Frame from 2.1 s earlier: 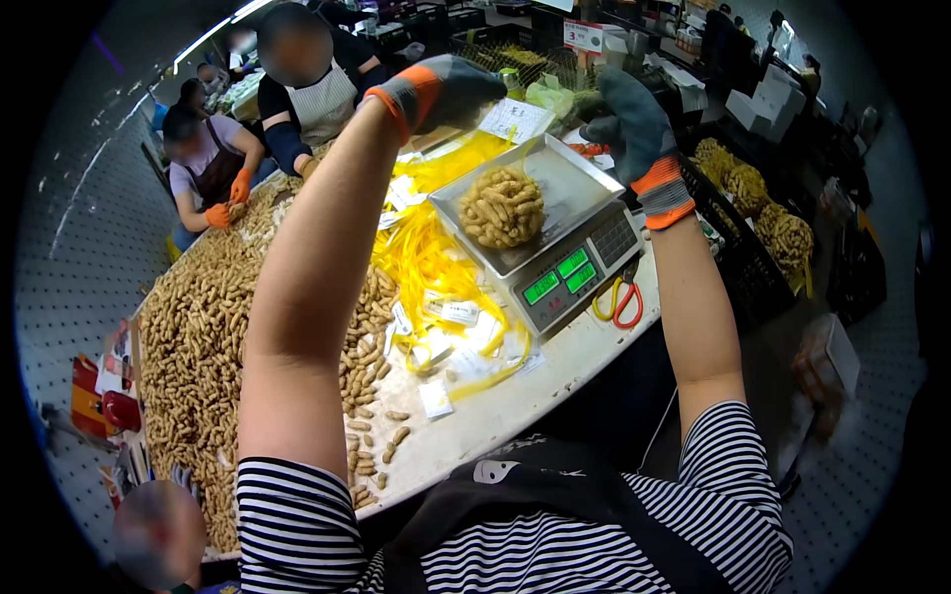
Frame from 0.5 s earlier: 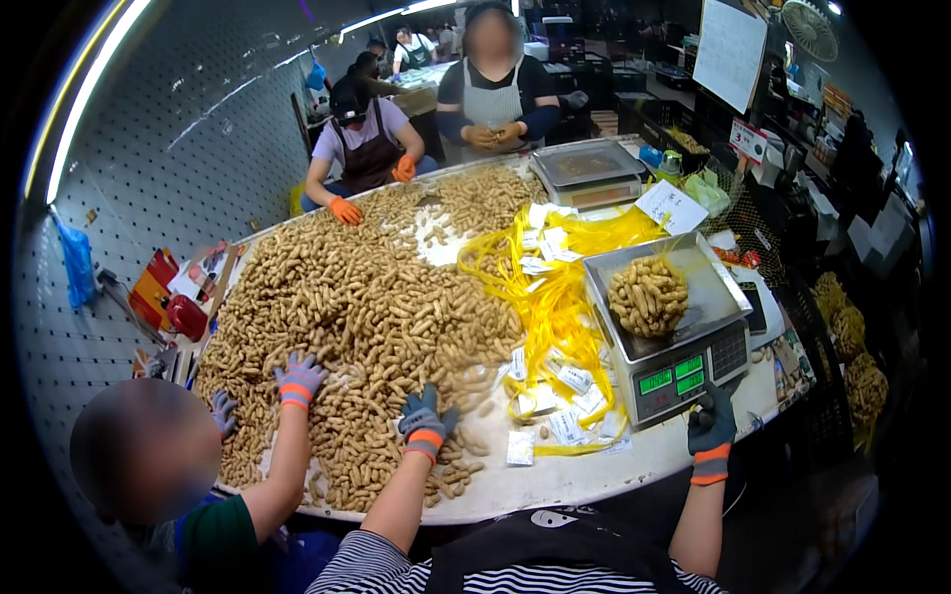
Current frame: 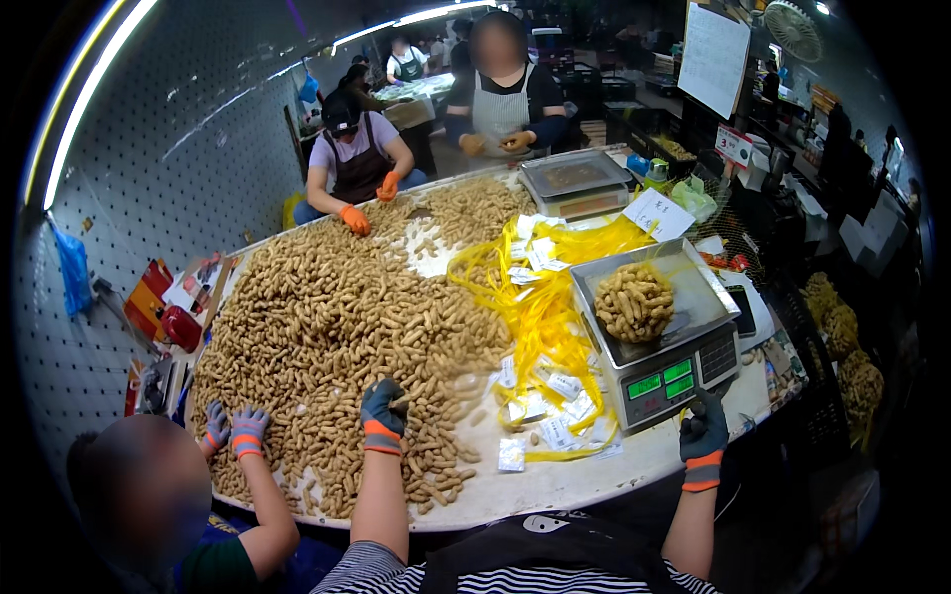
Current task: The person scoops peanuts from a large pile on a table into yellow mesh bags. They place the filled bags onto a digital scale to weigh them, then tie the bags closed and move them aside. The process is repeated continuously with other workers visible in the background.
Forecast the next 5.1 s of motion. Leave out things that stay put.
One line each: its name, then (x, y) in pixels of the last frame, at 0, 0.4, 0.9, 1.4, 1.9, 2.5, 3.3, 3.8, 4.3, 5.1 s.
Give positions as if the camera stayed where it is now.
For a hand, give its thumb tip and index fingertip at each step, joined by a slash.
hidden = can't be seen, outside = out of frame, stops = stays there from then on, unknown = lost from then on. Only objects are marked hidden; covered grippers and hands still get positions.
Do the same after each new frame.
yellow mesh bag of peanuts: (635, 303) (635, 303) (635, 300) (632, 302) (629, 300) (642, 307) (515, 348) (507, 422) (524, 372) (462, 336)
handful of peanuts: (398, 399) (408, 292) (563, 273) (658, 262) hidden hidden hidden hidden hidden hidden
left hand: (387, 379)/(384, 375) (413, 310)/(417, 274) (722, 245)/(712, 231) (680, 223)/(672, 219) (651, 201)/(639, 189) (608, 151)/(633, 124) (530, 356)/(605, 355) (538, 396)/(548, 393) (552, 405)/(552, 412) (479, 361)/(491, 350)
right hand: (714, 400)/(704, 392) (733, 391)/(718, 380) (719, 231)/(741, 222) (735, 205)/(736, 202) (752, 190)/(755, 185) (703, 313)/(710, 287) (584, 264)/(596, 198) (616, 414)/(623, 392) (583, 454)/(588, 448) (558, 434)/(573, 412)

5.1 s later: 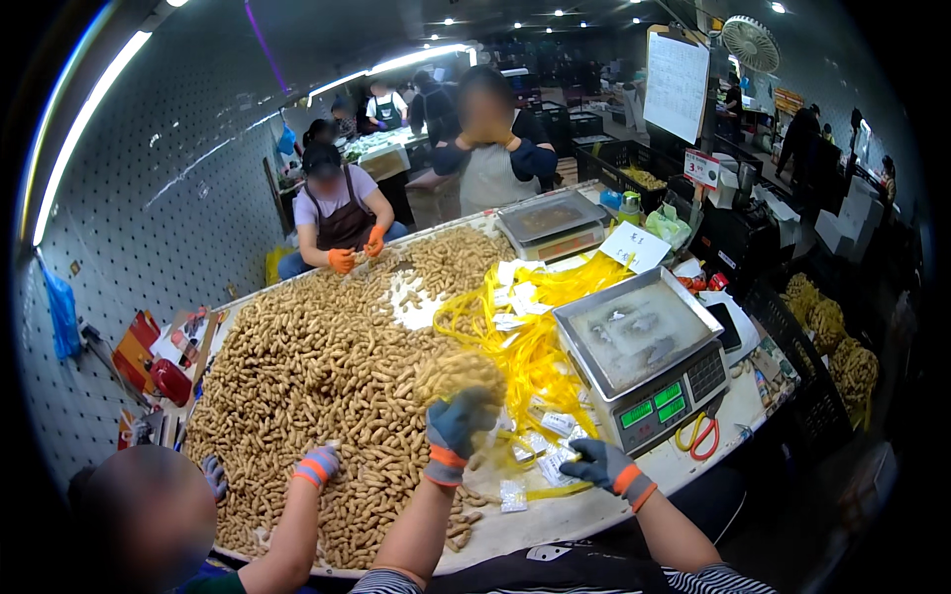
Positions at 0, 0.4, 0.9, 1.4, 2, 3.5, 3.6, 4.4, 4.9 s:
yellow mesh bag of peanuts: (459, 383) (478, 390) (507, 437) (571, 444) (508, 437) (515, 453) (514, 451) (507, 447) (516, 445)
left hand: (478, 406)/(489, 395) (500, 413)/(502, 401) (501, 435)/(488, 442) (485, 449)/(505, 460) (523, 455)/(518, 472) (541, 489)/(546, 474) (534, 480)/(543, 474) (522, 491)/(501, 466) (501, 464)/(484, 448)
right hand: (561, 468)/(573, 446) (496, 491)/(493, 498) (551, 410)/(552, 404) (521, 465)/(510, 453) (527, 459)/(533, 462) (541, 466)/(539, 457) (544, 463)/(544, 454) (527, 448)/(515, 448) (500, 494)/(485, 481)

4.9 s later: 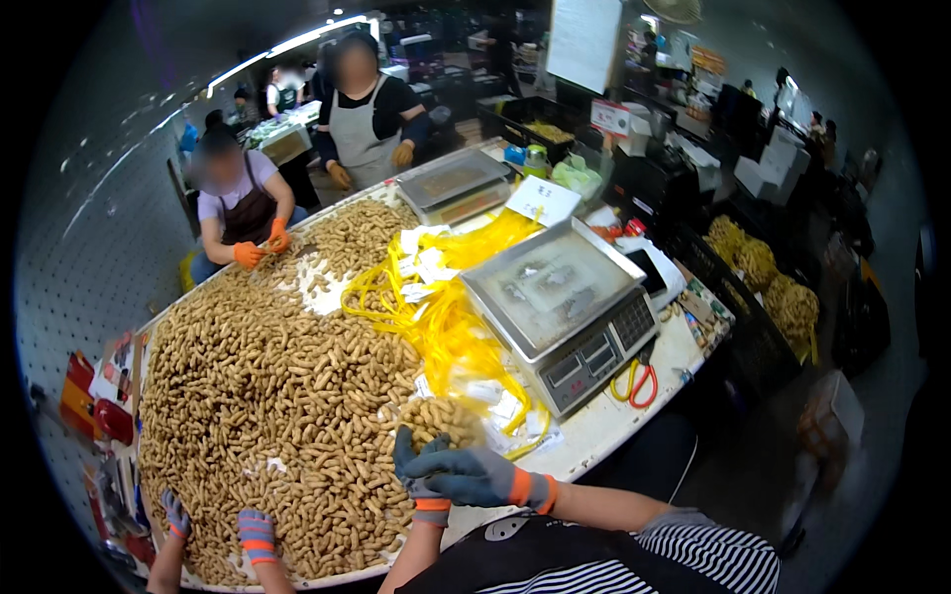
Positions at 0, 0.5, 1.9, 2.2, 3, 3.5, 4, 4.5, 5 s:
yellow mesh bag of peanuts: (437, 425) (460, 416) hidden hidden hidden hidden hidden hidden hidden
yellow mesh bag with white tag: hidden hidden hidden hidden (425, 422) (516, 400) (496, 495) (431, 495) (464, 494)
left hand: (428, 446)/(408, 432) (416, 421)/(401, 398) (456, 454)/(453, 440) (468, 485)/(458, 468) (426, 400)/(427, 403) (505, 469)/(494, 455) (414, 548)/(366, 525) (369, 515)/(331, 502) (359, 477)/(342, 471)
right hand: (431, 483)/(412, 471) (375, 452)/(358, 455) (587, 336)/(577, 337) (534, 427)/(526, 425) (507, 435)/(502, 436) (525, 400)/(504, 392) (489, 498)/(482, 501) (414, 502)/(410, 497) (448, 507)/(453, 513)

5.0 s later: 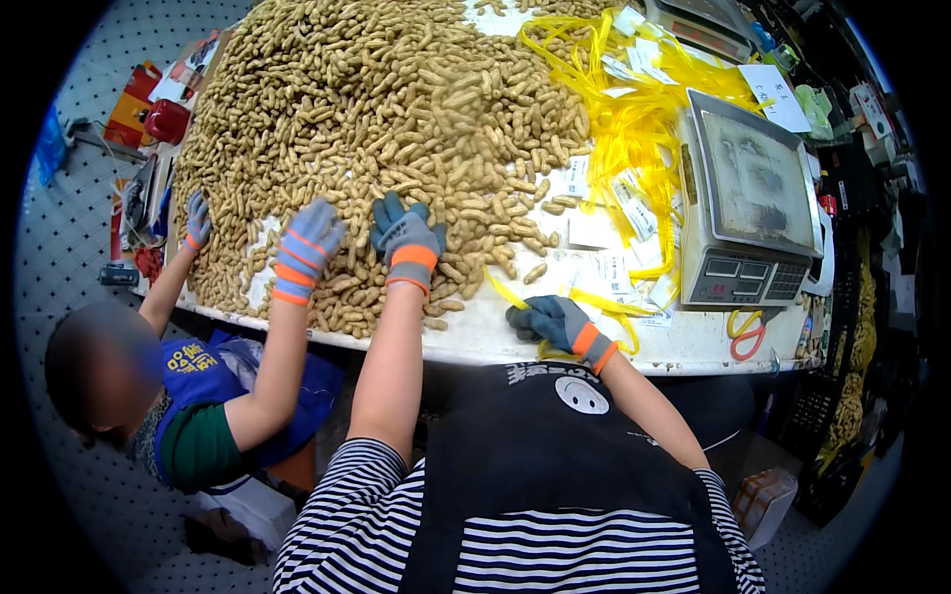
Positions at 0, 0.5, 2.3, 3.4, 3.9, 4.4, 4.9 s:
yellow mesh bag with white tag: (542, 312) (549, 314) (509, 293) (554, 304) (565, 319) (544, 312) (575, 320)
left hand: (440, 228)/(423, 212) (391, 363)/(384, 348) (424, 326)/(401, 317) (544, 300)/(541, 312) (543, 318)/(545, 315) (514, 297)/(522, 296) (567, 313)/(572, 318)
right hand: (520, 317)/(516, 323) (526, 310)/(521, 313) (520, 317)/(515, 320) (596, 319)/(599, 281) (523, 217)/(534, 190) (531, 253)/(532, 236) (560, 286)/(553, 292)

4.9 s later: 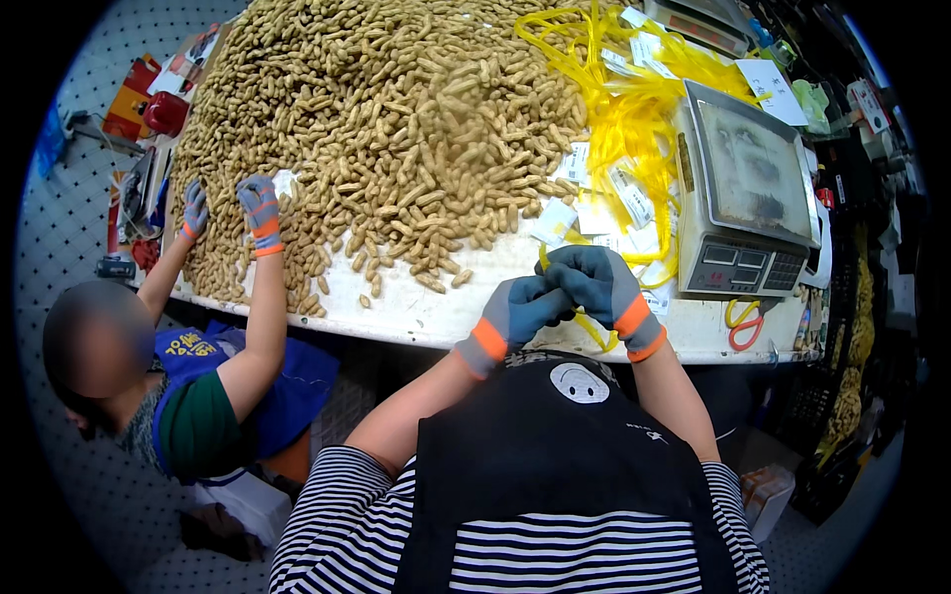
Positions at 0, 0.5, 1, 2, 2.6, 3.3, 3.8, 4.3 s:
yellow mesh bag with white tag: (572, 304) (589, 299) (556, 281) (582, 283) (555, 265) (565, 252) (516, 257) (529, 262)
left hand: (564, 297)/(570, 303) (533, 284)/(549, 291) (533, 260)/(541, 257) (558, 289)/(553, 290) (555, 301)/(565, 258) (543, 256)/(555, 240) (485, 232)/(491, 212) (505, 252)/(515, 224)
right hand: (557, 270)/(551, 277) (635, 268)/(629, 265) (571, 309)/(565, 306) (599, 275)/(593, 251) (598, 259)/(595, 239) (606, 237)/(620, 222) (631, 230)/(624, 204) (598, 243)/(606, 230)

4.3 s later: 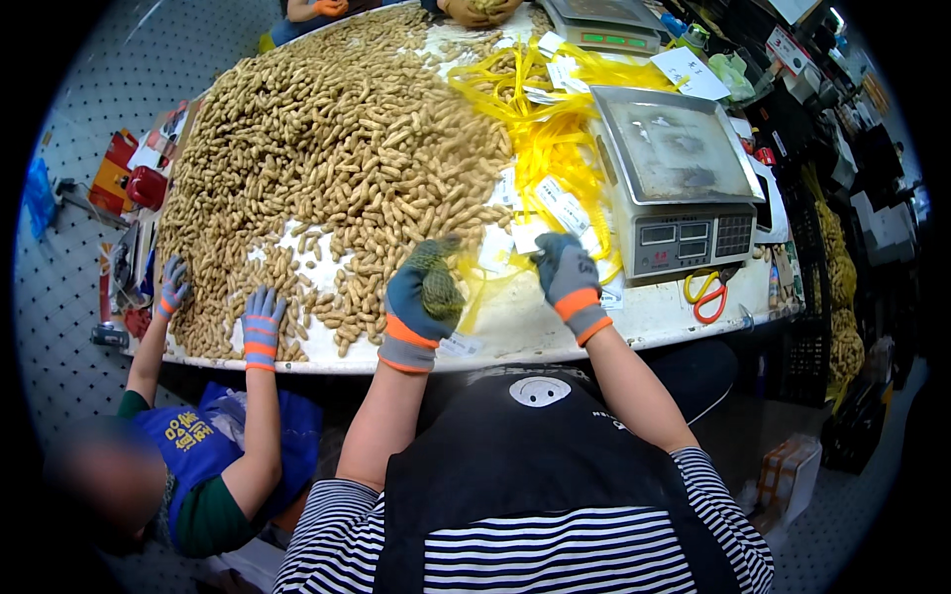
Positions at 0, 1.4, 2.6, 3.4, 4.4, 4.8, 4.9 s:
yellow mesh bag with white tag: (473, 278) (581, 339) (395, 234) (385, 185) (402, 196) (424, 167) (436, 174)
left hand: (443, 267)/(449, 243) (478, 362)/(492, 361) (322, 188)/(347, 193) (351, 142)/(344, 146) (286, 112)/(294, 94) (314, 80)/(327, 74) (322, 86)/(333, 85)
right hand: (537, 252)/(543, 238) (700, 251)/(681, 222) (442, 149)/(423, 172) (398, 136)/(410, 159) (464, 120)/(443, 118) (497, 99)/(474, 95) (497, 107)/(475, 102)

